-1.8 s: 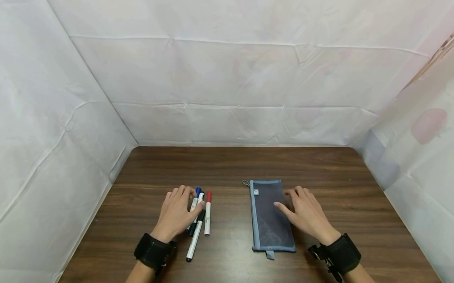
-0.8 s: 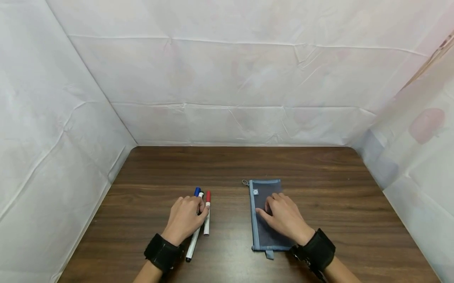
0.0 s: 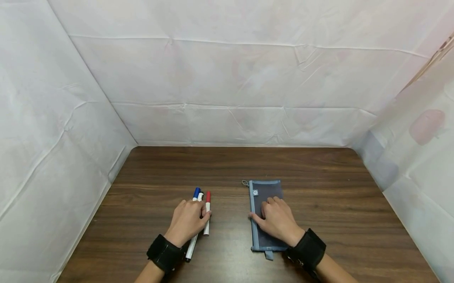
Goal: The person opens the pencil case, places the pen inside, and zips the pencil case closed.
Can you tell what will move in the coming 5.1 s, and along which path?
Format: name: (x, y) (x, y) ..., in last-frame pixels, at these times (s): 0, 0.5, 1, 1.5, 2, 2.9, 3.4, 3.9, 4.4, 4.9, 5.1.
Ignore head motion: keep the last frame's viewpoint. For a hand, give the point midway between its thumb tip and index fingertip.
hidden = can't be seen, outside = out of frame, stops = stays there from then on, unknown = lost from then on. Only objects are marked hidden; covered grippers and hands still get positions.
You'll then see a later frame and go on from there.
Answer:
blue mesh pencil case: (270, 215) (269, 215) (269, 215) (269, 215) (269, 215) (269, 215) (267, 215) (265, 215) (263, 215) stops
red-capped marker: (207, 213) (207, 213) (207, 213) (210, 214) (209, 213) (210, 212) (211, 209) (215, 207) (220, 207) (226, 211) (229, 211)
left hand: (204, 217) (205, 217) (205, 218) (206, 219) (205, 218) (206, 217) (207, 215) (212, 212) (218, 213) (224, 216) (227, 216)

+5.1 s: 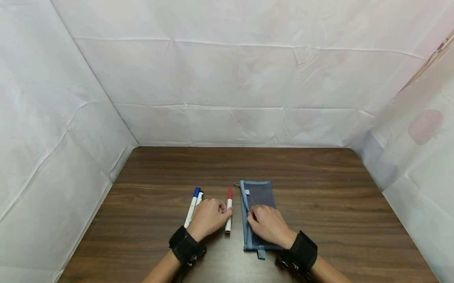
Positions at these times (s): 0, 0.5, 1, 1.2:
red-capped marker: (229, 211) (236, 212) (241, 216) (241, 217)
left hand: (226, 215) (233, 217) (238, 219) (239, 219)

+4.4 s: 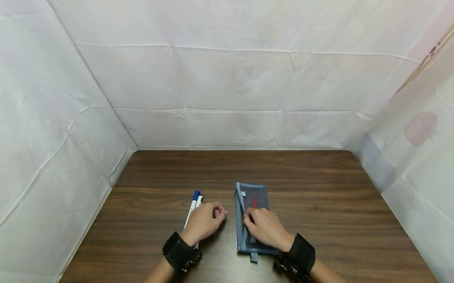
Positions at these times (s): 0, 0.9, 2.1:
blue-capped marker: (192, 211) (180, 210) (190, 212)
left hand: (224, 216) (185, 208) (187, 209)

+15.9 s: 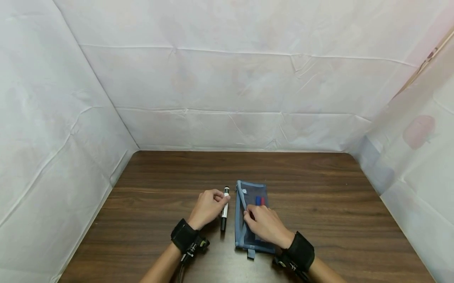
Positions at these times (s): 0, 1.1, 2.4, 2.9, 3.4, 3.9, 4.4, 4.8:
black-capped marker: (225, 209) (230, 210) (237, 214) (238, 215) (239, 215) (240, 216) hidden hidden
left hand: (226, 199) (231, 201) (237, 205) (238, 206) (240, 206) (238, 209) stops

